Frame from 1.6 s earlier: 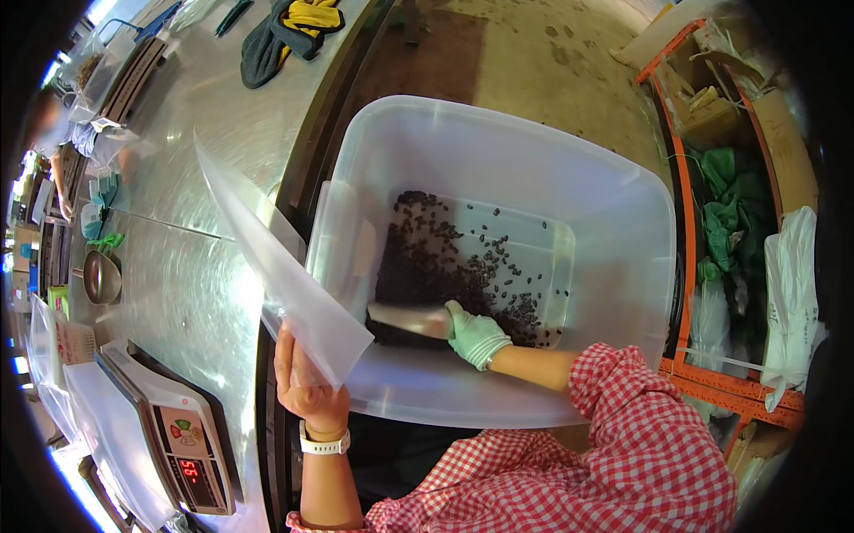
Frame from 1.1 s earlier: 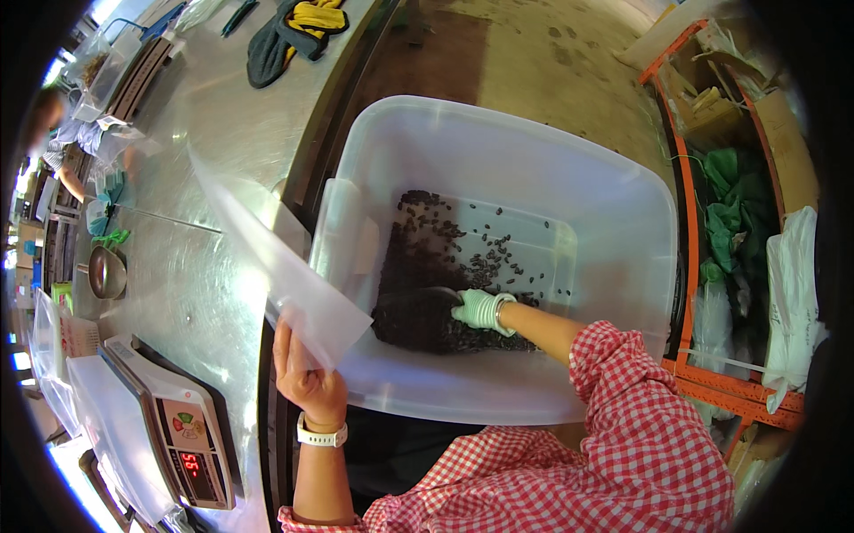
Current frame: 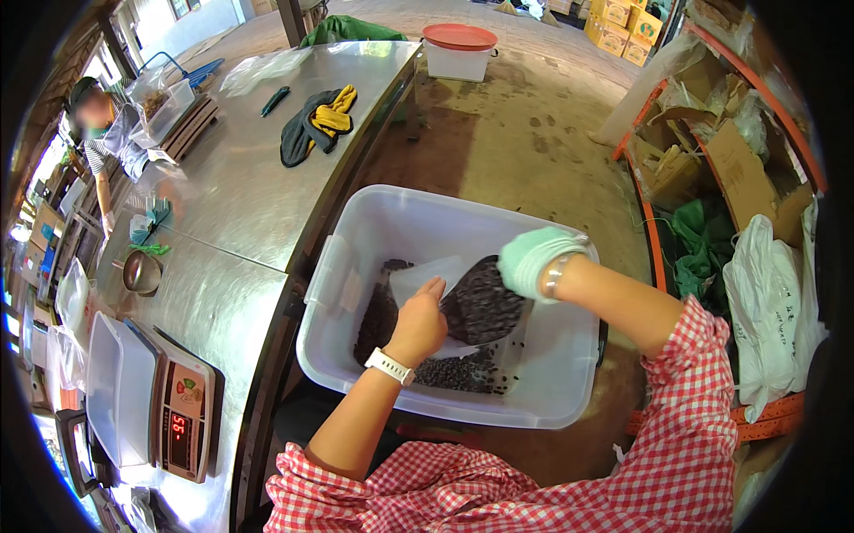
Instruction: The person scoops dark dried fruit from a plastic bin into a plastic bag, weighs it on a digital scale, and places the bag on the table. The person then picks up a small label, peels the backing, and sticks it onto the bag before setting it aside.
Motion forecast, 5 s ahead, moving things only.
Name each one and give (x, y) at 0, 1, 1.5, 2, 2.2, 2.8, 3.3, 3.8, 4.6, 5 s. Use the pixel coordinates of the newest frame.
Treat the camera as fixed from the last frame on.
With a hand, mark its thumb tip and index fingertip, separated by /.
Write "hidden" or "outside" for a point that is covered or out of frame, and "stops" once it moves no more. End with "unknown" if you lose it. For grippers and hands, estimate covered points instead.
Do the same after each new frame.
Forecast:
clear plastic bag: (438, 296) (237, 425) (242, 437) (244, 443) (243, 443) (254, 442) (279, 406) (312, 384) (252, 451) (234, 473)
large metal scoop: (480, 301) (394, 330) (388, 329) (411, 345) (400, 322) (389, 354) (416, 324) (351, 318) (282, 268) (185, 308)
left hand: (433, 314)/(442, 281) (189, 449)/(174, 389) (197, 478)/(174, 433) (204, 484)/(180, 437) (203, 488)/(183, 444) (214, 479)/(188, 431) (246, 444)/(220, 375) (293, 400)/(265, 335) (228, 501)/(190, 427) (205, 516)/(166, 448)
right hand: (524, 277)/(525, 273) (430, 321)/(428, 309) (413, 355)/(424, 333) (436, 373)/(448, 347) (422, 348)/(437, 322) (422, 366)/(428, 368) (450, 306)/(462, 313) (414, 240)/(416, 237) (319, 260)/(333, 253) (187, 310)/(188, 281)

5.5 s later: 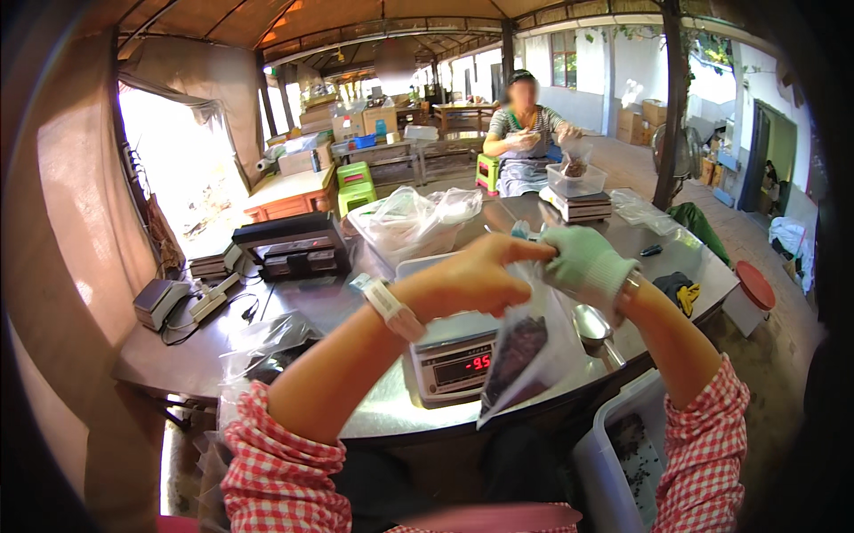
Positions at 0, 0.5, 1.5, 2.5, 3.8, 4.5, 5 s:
clear plastic bag: (523, 344) (459, 228) (476, 286) stops
large metal scoop: (592, 326) (592, 326) (592, 326) (703, 348) hidden hidden (725, 455)
large translucent plastic bin: (630, 453) (630, 453) (630, 453) (630, 453) (727, 452) (685, 457) (663, 452)
left hand: (517, 298)/(549, 251) (412, 228)/(415, 226) (384, 466)/(382, 452) (577, 441)/(570, 417) (574, 465)/(580, 458) (575, 432)/(577, 424) (568, 428)/(571, 418)
right hand: (534, 264)/(544, 259) (471, 181)/(465, 179) (632, 452)/(635, 444) (669, 412)/(669, 405) unknown

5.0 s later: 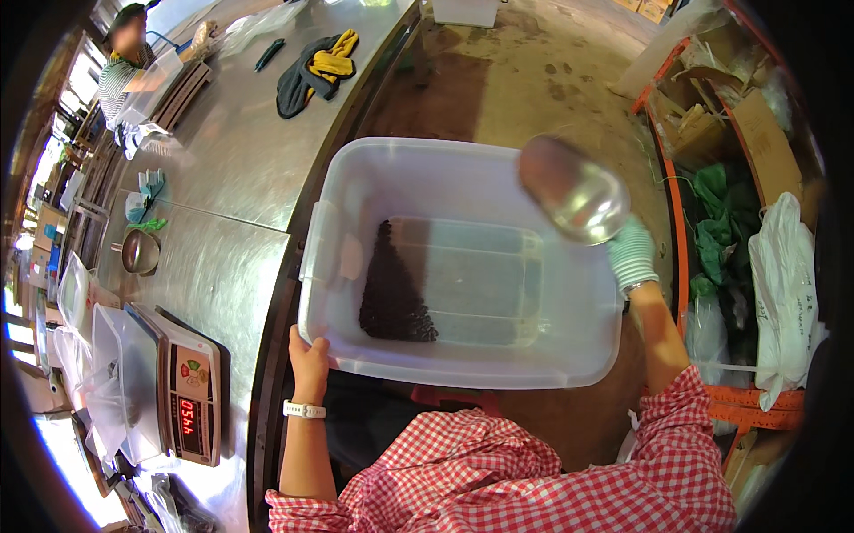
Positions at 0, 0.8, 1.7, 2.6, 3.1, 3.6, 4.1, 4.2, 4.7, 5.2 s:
clear plastic bag: (104, 386) (104, 386) (104, 386) (126, 401) (116, 408) stops
large metal scoop: (574, 191) (407, 316) (278, 318) (105, 375) (114, 348) (105, 358) (110, 385) (104, 384) (151, 299) (441, 263)
large translucent plastic bin: (462, 264) (440, 259) (426, 299) stops
left hand: (324, 341)/(317, 325) (329, 344)/(323, 329) (150, 475)/(127, 468) (121, 431)/(109, 417) (102, 440)/(97, 431) (155, 529)/(142, 520) (258, 512)/(248, 506) (279, 511)/(271, 506) (296, 513)/(287, 509) (296, 514)/(290, 509)
right hand: (603, 235)/(611, 227) (450, 329)/(459, 319) (350, 365)/(345, 325) (110, 396)/(114, 356) (143, 381)/(149, 349) (129, 410)/(141, 375) (111, 399)/(112, 357) (101, 394)/(96, 349) (194, 322)/(207, 318) (486, 286)/(495, 285)

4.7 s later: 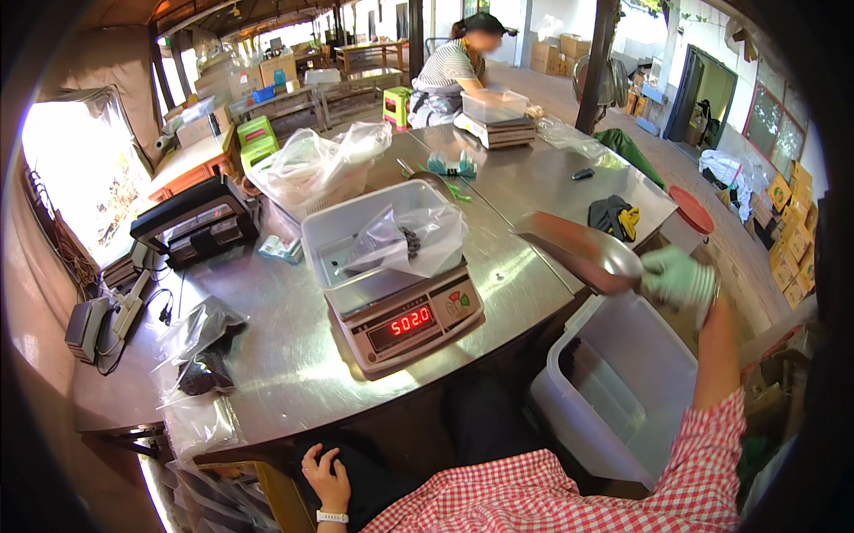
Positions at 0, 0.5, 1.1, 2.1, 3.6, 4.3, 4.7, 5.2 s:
large metal scoop: (582, 253) (599, 383) (592, 332) (503, 258) stops
right hand: (641, 290)/(641, 293) (612, 413)/(616, 417) (605, 368)/(610, 363) (384, 258)/(385, 253) (543, 317)/(542, 302) (381, 256)/(384, 235) (580, 337)/(576, 335) (571, 384)/(571, 378)

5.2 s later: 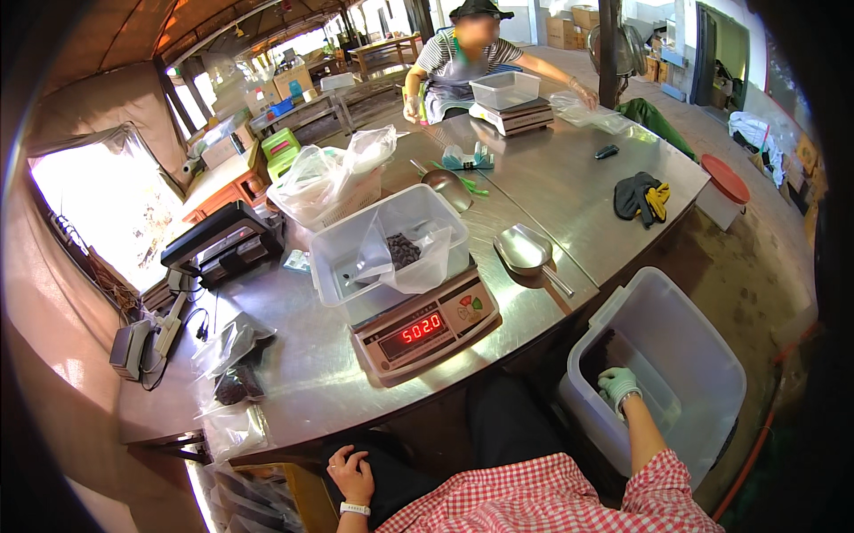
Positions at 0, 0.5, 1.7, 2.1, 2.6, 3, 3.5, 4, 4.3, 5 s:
clear plastic bag: (403, 253) (403, 253) (256, 399) (263, 415) (273, 404) (277, 401) (285, 405) (283, 406) (277, 408) (279, 451)
small clear plastic tray: (390, 253) (390, 253) (412, 242) (364, 213) (261, 243) (195, 291) (233, 275) (422, 241) (397, 254) (403, 249)
left hand: (364, 463)/(365, 457) (402, 325)/(390, 283) (251, 385)/(246, 357) (249, 393)/(236, 364) (258, 374)/(253, 345) (261, 373)/(257, 348) (262, 380)/(253, 358) (255, 387)/(245, 359) (246, 385)/(238, 356) (218, 413)/(225, 406)
right hand: (601, 381)/(602, 375) (520, 286)/(516, 269) (463, 214)/(468, 204) (433, 188)/(421, 161) (319, 182)/(297, 144) (275, 265)/(185, 247) (342, 237)/(266, 213) (478, 228)/(478, 219) (437, 237)/(441, 209) (286, 434)/(308, 425)

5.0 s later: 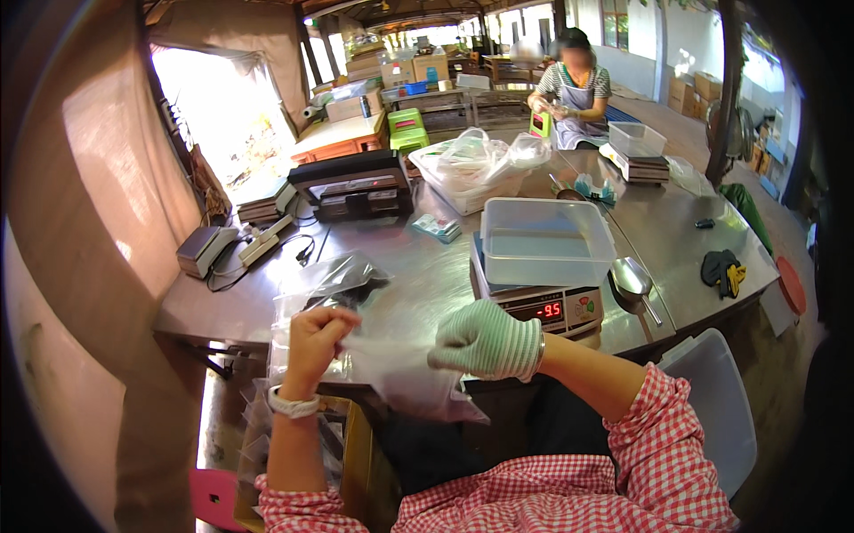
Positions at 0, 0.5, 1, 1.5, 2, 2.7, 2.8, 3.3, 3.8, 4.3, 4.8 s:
clear plastic bag: (411, 373) (449, 322) (368, 324) (355, 336) stops
stack of blue and white labels: (436, 228) (436, 228) (436, 228) (436, 228) (436, 228) (436, 228) (430, 225) (427, 233) (428, 244) (429, 246) (368, 321)
left hand: (344, 322)/(354, 318) (424, 336)/(424, 327) (335, 319)/(353, 317) (315, 330)/(321, 335) (379, 392)/(395, 386) (430, 340)/(411, 313) (440, 374)/(437, 352) (442, 445)/(446, 435) (417, 450)/(421, 443) (424, 463)/(424, 456) (399, 442)/(401, 433)
right hand: (433, 355)/(455, 354) (389, 321)/(412, 332) (373, 303)/(377, 298) (348, 289)/(361, 294) (379, 406)/(377, 387) (427, 247)/(432, 236) (432, 241)/(441, 227) (434, 250)/(442, 238) (441, 257)/(444, 258) (435, 262)/(453, 249) (404, 316)/(406, 308)

